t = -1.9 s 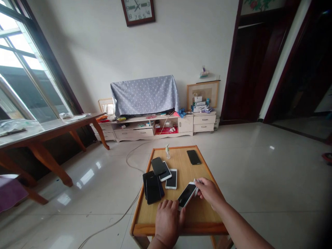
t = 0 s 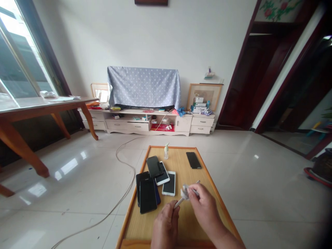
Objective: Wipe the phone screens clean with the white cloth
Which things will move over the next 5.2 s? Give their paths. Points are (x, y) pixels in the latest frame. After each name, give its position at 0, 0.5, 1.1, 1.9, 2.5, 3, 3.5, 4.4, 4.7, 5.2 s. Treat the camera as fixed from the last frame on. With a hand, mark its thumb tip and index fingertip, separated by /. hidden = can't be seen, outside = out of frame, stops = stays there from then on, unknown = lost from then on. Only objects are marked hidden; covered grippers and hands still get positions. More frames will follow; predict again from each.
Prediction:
white smartphone: (186, 196) (185, 201) (181, 196) (188, 201) (194, 199) (195, 206) (193, 208) (191, 209) (191, 213) (194, 215)
small white cloth: (185, 192) (192, 188) (189, 183) (200, 181) (209, 188) (207, 192) (208, 192) (197, 196) (197, 197) (197, 200)
left hand: (177, 212)/(180, 206) (179, 209)/(182, 208) (173, 204)/(177, 206) (180, 208)/(184, 210) (189, 222)/(187, 208) (189, 225)/(181, 199) (189, 225)/(182, 206) (192, 232)/(181, 202) (192, 238)/(179, 206) (195, 238)/(180, 215)
right hand: (191, 191)/(189, 193) (197, 189)/(196, 187) (189, 201)/(185, 185) (199, 187)/(199, 176) (208, 190)/(207, 184) (207, 195)/(204, 191) (210, 193)/(208, 189) (201, 207)/(194, 200) (201, 213)/(195, 203) (204, 209)/(198, 195)

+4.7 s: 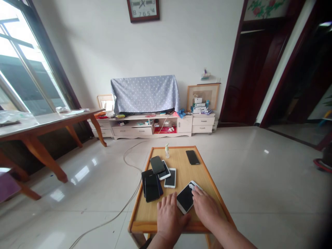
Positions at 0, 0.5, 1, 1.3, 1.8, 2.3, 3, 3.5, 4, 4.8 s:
small white cloth: (192, 186) (191, 188) (181, 199) (178, 205) (177, 202) (181, 201) (182, 208) (180, 202) (182, 187) (178, 201)
left hand: (186, 216)/(177, 193) (188, 215)/(177, 199) (185, 213)/(178, 203) (182, 213)/(177, 204) (181, 211)/(176, 204) (184, 214)/(176, 204) (186, 213)/(177, 203) (185, 213)/(177, 204) (185, 213)/(176, 203) (183, 212)/(176, 204)
right hand: (195, 198)/(190, 191) (196, 194)/(193, 184) (186, 205)/(183, 195) (181, 210)/(176, 200) (180, 208)/(176, 197) (186, 208)/(183, 198) (191, 216)/(186, 205) (186, 208)/(182, 199) (186, 194)/(184, 188) (183, 206)/(179, 196)

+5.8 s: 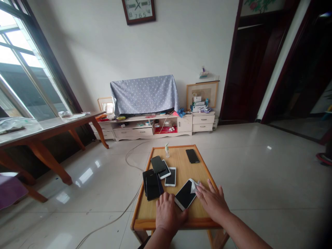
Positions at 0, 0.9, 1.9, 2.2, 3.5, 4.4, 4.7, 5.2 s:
small white cloth: (193, 186) (192, 184) (195, 182) (180, 191) (202, 187) (202, 198) (204, 201) (206, 199)
left hand: (185, 211)/(176, 201) (183, 210)/(176, 198) (177, 205)/(178, 204) (176, 205)/(179, 207) (177, 204)/(179, 207) (174, 202)/(173, 193) (175, 203)/(173, 193) (181, 213)/(176, 192)
right hand: (196, 195)/(194, 187) (197, 183)/(196, 182) (197, 177)/(195, 181) (184, 189)/(184, 193) (203, 176)/(202, 184) (196, 180)/(200, 187) (196, 183)/(201, 190) (196, 183)/(199, 189)

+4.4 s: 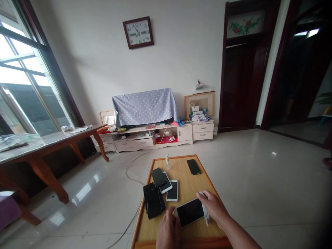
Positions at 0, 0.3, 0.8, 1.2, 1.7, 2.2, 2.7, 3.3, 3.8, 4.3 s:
small white cloth: (206, 214) (208, 217) (210, 214) (207, 215) (198, 200) (196, 202) (195, 203) (183, 217) (184, 204) (194, 198)
left hand: (177, 219)/(175, 209) (177, 221)/(175, 209) (185, 232)/(178, 208) (186, 232)/(179, 212) (188, 232)/(180, 214) (190, 233)/(180, 216) (187, 233)/(180, 215) (185, 231)/(180, 214) (186, 229)/(179, 210) (188, 232)/(180, 211)
right hand: (198, 193)/(203, 201) (198, 197)/(204, 204) (198, 197)/(203, 204) (197, 198)/(202, 203) (201, 193)/(199, 193) (200, 201)/(198, 196) (199, 206)/(195, 208) (185, 231)/(180, 218) (184, 215)/(181, 205) (192, 212)/(192, 201)

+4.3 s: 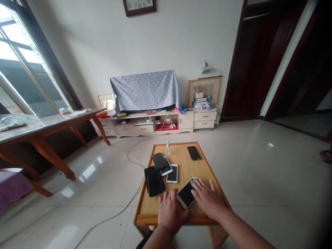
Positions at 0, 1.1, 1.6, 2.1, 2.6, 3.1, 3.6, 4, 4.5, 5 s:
small white cloth: (193, 181) (185, 201) (185, 201) (184, 196) (184, 186) (193, 177) (200, 182) (197, 185) (198, 183) (187, 188)
right hand: (192, 193)/(191, 184) (188, 209)/(181, 200) (186, 209)/(181, 207) (188, 201)/(183, 196) (186, 196)/(182, 188) (191, 187)/(190, 179) (200, 193)/(198, 184) (197, 197)/(194, 188) (197, 194)/(195, 186) (187, 196)/(184, 189)

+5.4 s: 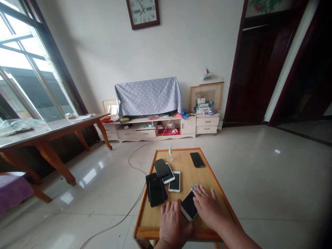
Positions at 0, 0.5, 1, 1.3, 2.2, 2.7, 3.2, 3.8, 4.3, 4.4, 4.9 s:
white smartphone: (190, 204) (194, 202) (195, 202) (195, 202) (197, 200) (199, 197) (202, 198) (206, 209) (201, 214) (201, 217) (208, 231)
small white cloth: (194, 188) (195, 203) (192, 208) (204, 194) (200, 202) (206, 206) (208, 212) (215, 205) (221, 211) (222, 215) (226, 217)
left hand: (190, 222)/(183, 204) (190, 222)/(184, 205) (191, 222)/(184, 204) (191, 221)/(185, 205) (199, 221)/(187, 206) (202, 213)/(190, 208) unknown
right hand: (193, 198)/(192, 190) (197, 217)/(192, 205) (196, 220)/(190, 209) (207, 203)/(202, 196) (207, 205)/(203, 206) (207, 205)/(204, 206) (205, 206)/(204, 209) (215, 198)/(210, 201) (220, 201)/(214, 204) (222, 202)/(217, 206) (218, 206)/(217, 209)

